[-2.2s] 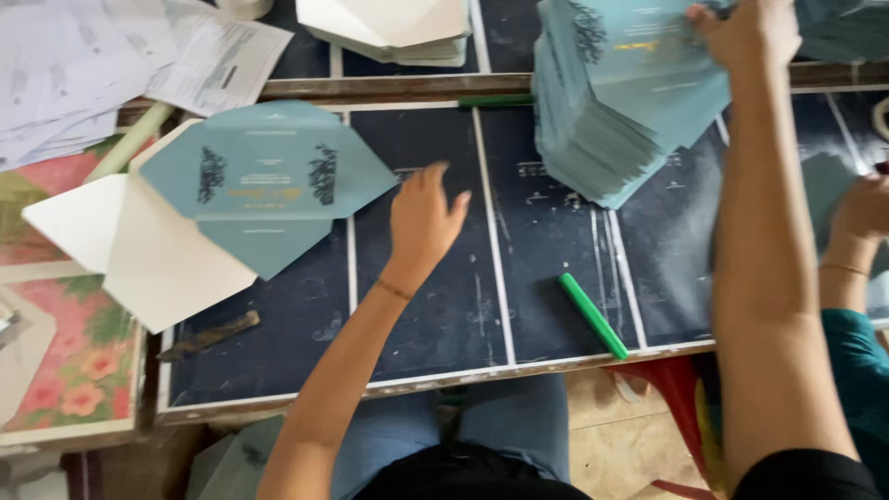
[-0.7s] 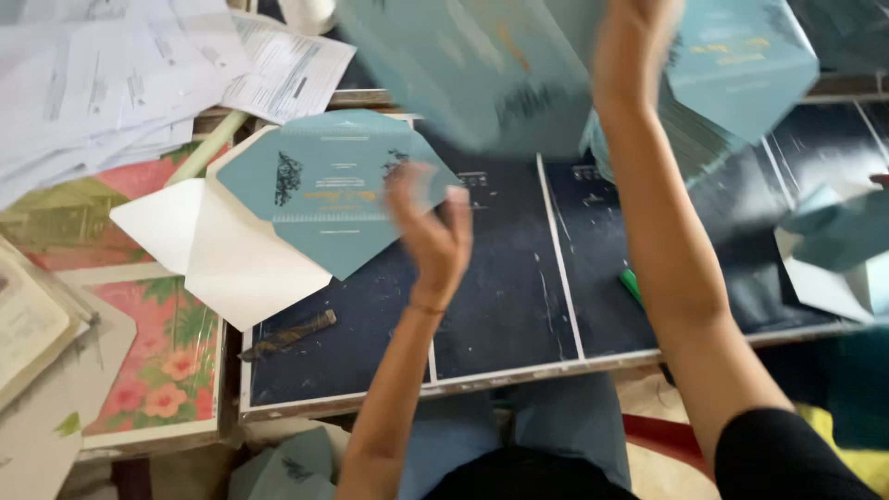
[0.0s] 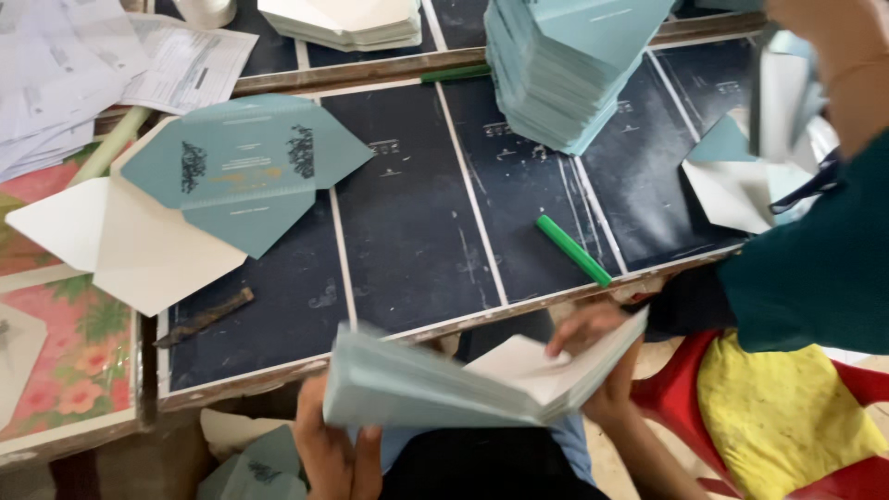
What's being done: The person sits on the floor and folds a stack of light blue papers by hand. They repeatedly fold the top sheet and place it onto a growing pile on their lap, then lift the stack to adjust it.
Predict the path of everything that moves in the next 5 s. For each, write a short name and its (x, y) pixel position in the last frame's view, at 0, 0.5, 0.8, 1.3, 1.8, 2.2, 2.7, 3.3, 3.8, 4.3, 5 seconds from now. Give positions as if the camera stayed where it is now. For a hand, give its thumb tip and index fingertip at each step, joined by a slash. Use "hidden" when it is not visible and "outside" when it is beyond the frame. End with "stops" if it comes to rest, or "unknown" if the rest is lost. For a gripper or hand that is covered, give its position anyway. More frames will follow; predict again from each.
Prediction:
stack of light blue envelope sheets: (479, 386) (455, 385) (456, 374) (453, 370) (453, 367) (455, 364) (454, 364) (454, 366) stops
left hand: (366, 422)/(330, 377) (392, 384)/(373, 355) (399, 361)/(387, 330) (429, 357)/(386, 320) (470, 425)/(475, 424) (482, 413)/(479, 380) (465, 411)/(487, 395) (475, 414)/(468, 415) (479, 413)/(461, 407) (480, 413)/(462, 407) (483, 416)/(474, 407)
right hand: (585, 369)/(591, 329) (530, 384)/(534, 368) (541, 387)/(541, 386) (457, 360)/(444, 319) (468, 354)/(451, 315) (487, 361)/(470, 325) (494, 372)/(480, 358) (482, 386)/(472, 360) (487, 319)/(491, 331) (479, 354)/(508, 348) (467, 348)/(487, 347)

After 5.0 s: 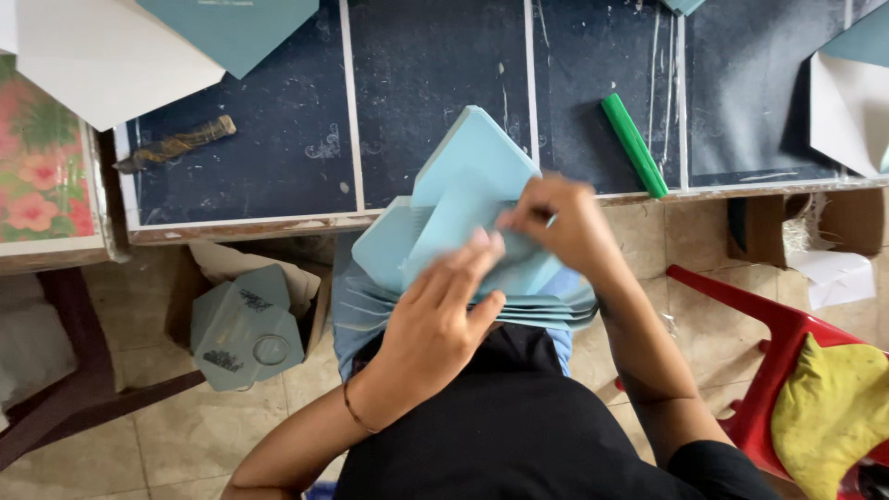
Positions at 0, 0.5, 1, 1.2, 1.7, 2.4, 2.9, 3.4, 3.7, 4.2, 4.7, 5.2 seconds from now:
stack of light blue envelope sheets: (469, 239) (468, 245) (464, 257) (466, 247) (473, 248) (479, 250) (478, 243) (480, 250) (478, 248) (477, 245) (474, 250) (474, 253)
left hand: (506, 303)/(498, 292) (499, 303)/(497, 302) (493, 310)/(496, 311) (495, 296)/(530, 290) (500, 307)/(506, 300) (494, 312)/(531, 287) (495, 291)/(532, 272) (502, 298)/(538, 277) (502, 307)/(503, 299) (509, 325)/(504, 280) (499, 313)/(501, 300) (501, 310)/(504, 299)
right hand: (500, 222)/(522, 225) (512, 236)/(502, 220) (518, 226)/(508, 219) (538, 252)/(526, 231) (535, 278)/(532, 270) (535, 183)/(545, 182) (513, 227)/(503, 172) (528, 231)/(519, 178) (531, 267)/(526, 246) (516, 227)/(525, 230) (510, 228)/(552, 240) (522, 271)/(509, 250)

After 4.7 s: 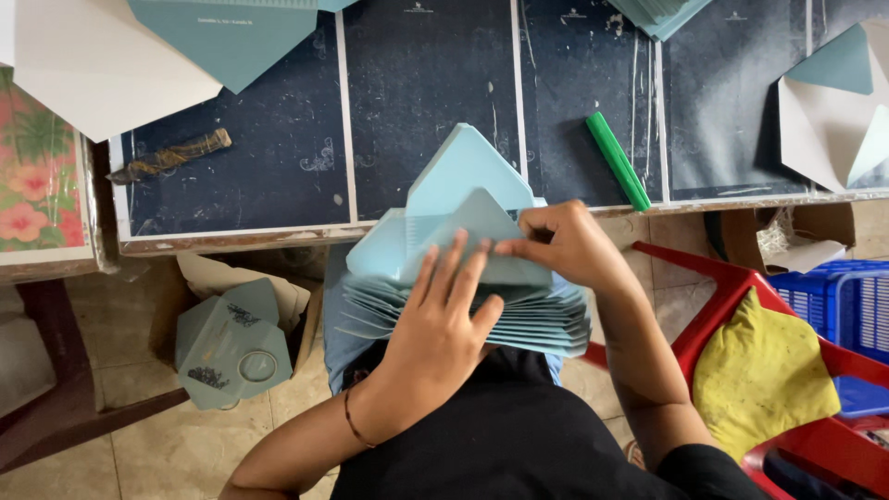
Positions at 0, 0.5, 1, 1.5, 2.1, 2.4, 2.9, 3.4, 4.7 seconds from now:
stack of light blue envelope sheets: (464, 257) (465, 259) (466, 261) (466, 265) (464, 263) (468, 278) stops
left hand: (489, 318)/(490, 304) (491, 314)/(494, 303) (487, 316)/(500, 299) (482, 316)/(497, 304) (479, 321)/(531, 294) (486, 325)/(503, 302) (478, 330)/(496, 319) (485, 324)/(510, 300) (485, 335)/(498, 310)
right hand: (499, 236)/(540, 247) (511, 277)/(498, 256) (515, 279)/(504, 254) (528, 281)/(509, 265) (516, 261)/(503, 236) (506, 231)/(497, 218) (504, 233)/(497, 193) (505, 227)/(497, 194) (522, 216)/(514, 182)

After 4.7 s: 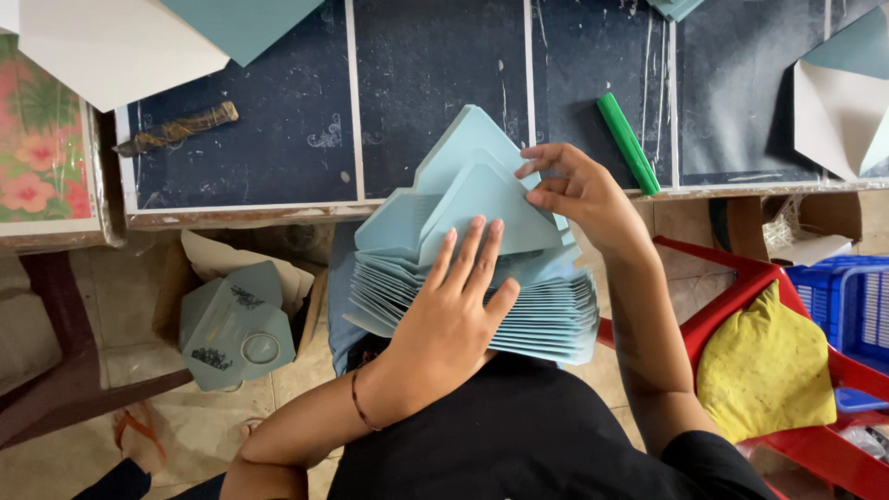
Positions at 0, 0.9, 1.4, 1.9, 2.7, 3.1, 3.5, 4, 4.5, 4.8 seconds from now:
left hand: (490, 314)/(504, 288) (488, 305)/(520, 278) (486, 296)/(542, 258) (488, 332)/(506, 289) (480, 325)/(507, 269) (490, 331)/(507, 272) (492, 303)/(504, 287) (490, 335)/(509, 276) (496, 322)/(521, 286) (517, 396)/(521, 307)
right hand: (529, 196)/(522, 162) (509, 218)/(495, 169) (523, 214)/(508, 172) (533, 274)/(527, 260) (519, 177)/(525, 151) (508, 214)/(514, 181) (533, 202)/(516, 207) (520, 229)/(501, 182) (537, 230)/(516, 190) (540, 248)/(513, 205)

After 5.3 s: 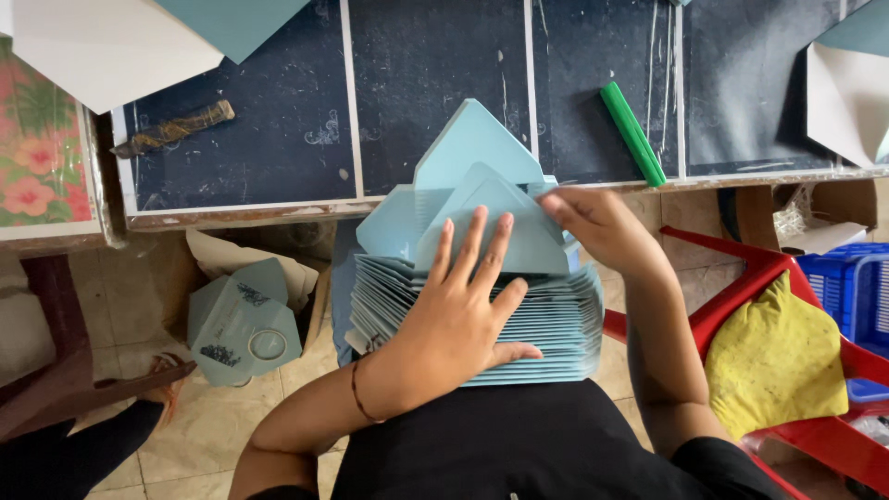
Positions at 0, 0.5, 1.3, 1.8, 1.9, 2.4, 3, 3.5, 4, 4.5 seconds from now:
stack of light blue envelope sheets: (476, 264) (473, 264) (470, 263) (467, 273) (466, 276) (470, 319) (477, 285) (479, 289) (479, 308) (475, 341)
single light blue printed envelope sheet: hidden hidden hidden hidden (462, 235) (468, 226) (501, 37) (458, 84) (429, 107) (410, 144)
left hand: (543, 358)/(515, 287) (539, 349)/(499, 299) (544, 347)/(508, 271) (531, 398)/(520, 294) (531, 418)/(529, 299) (528, 420)/(526, 346) (533, 410)/(530, 325) (537, 401)/(531, 310) (537, 398)/(536, 294) (474, 122)/outside
right hand: (543, 204)/(557, 216) (518, 204)/(510, 187) (531, 265)/(500, 234) (506, 237)/(484, 176) (493, 210)/(482, 157) (492, 180)/(494, 115) (653, 33)/outside (603, 74)/(663, 20) (562, 92)/(607, 41) (512, 122)/(537, 52)

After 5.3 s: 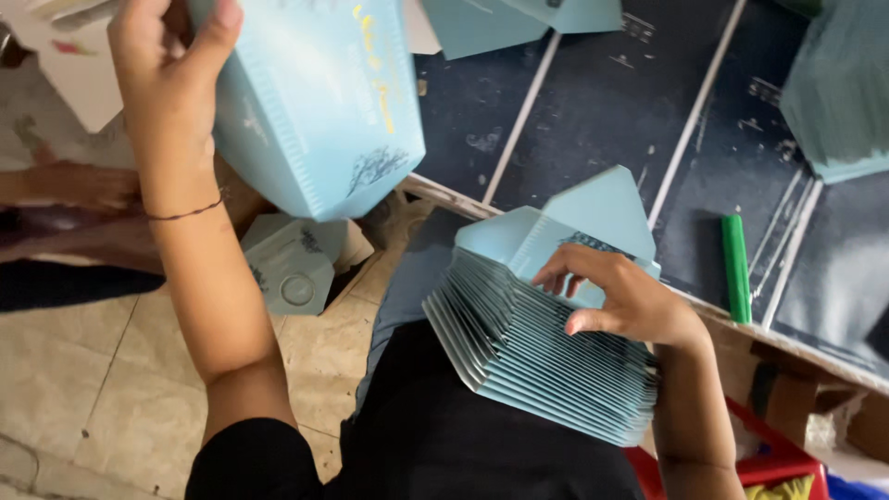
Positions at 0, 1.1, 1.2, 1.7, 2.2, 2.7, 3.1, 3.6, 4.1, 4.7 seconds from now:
stack of light blue envelope sheets: (549, 312) (569, 302) (569, 302) (571, 313) (586, 307) (583, 303) (578, 306) (583, 301) (578, 301) (586, 300)
single light blue printed envelope sheet: (317, 90) (327, 279) stops
left hand: outside (235, 141)/(271, 152) (442, 178)/(447, 174) (571, 416)/(583, 365) (607, 415)/(606, 344) (607, 414)/(602, 348) (599, 419)/(590, 354) (606, 411)/(598, 333) (604, 407)/(611, 322) (615, 397)/(600, 320)
right hand: (571, 328)/(533, 286) (554, 353)/(523, 287) (541, 359)/(513, 305) (616, 266)/(632, 231) (634, 343)/(625, 324) (623, 323)/(623, 323) (640, 278)/(632, 263) (666, 276)/(668, 264) (640, 255)/(639, 262) (646, 246)/(645, 266)

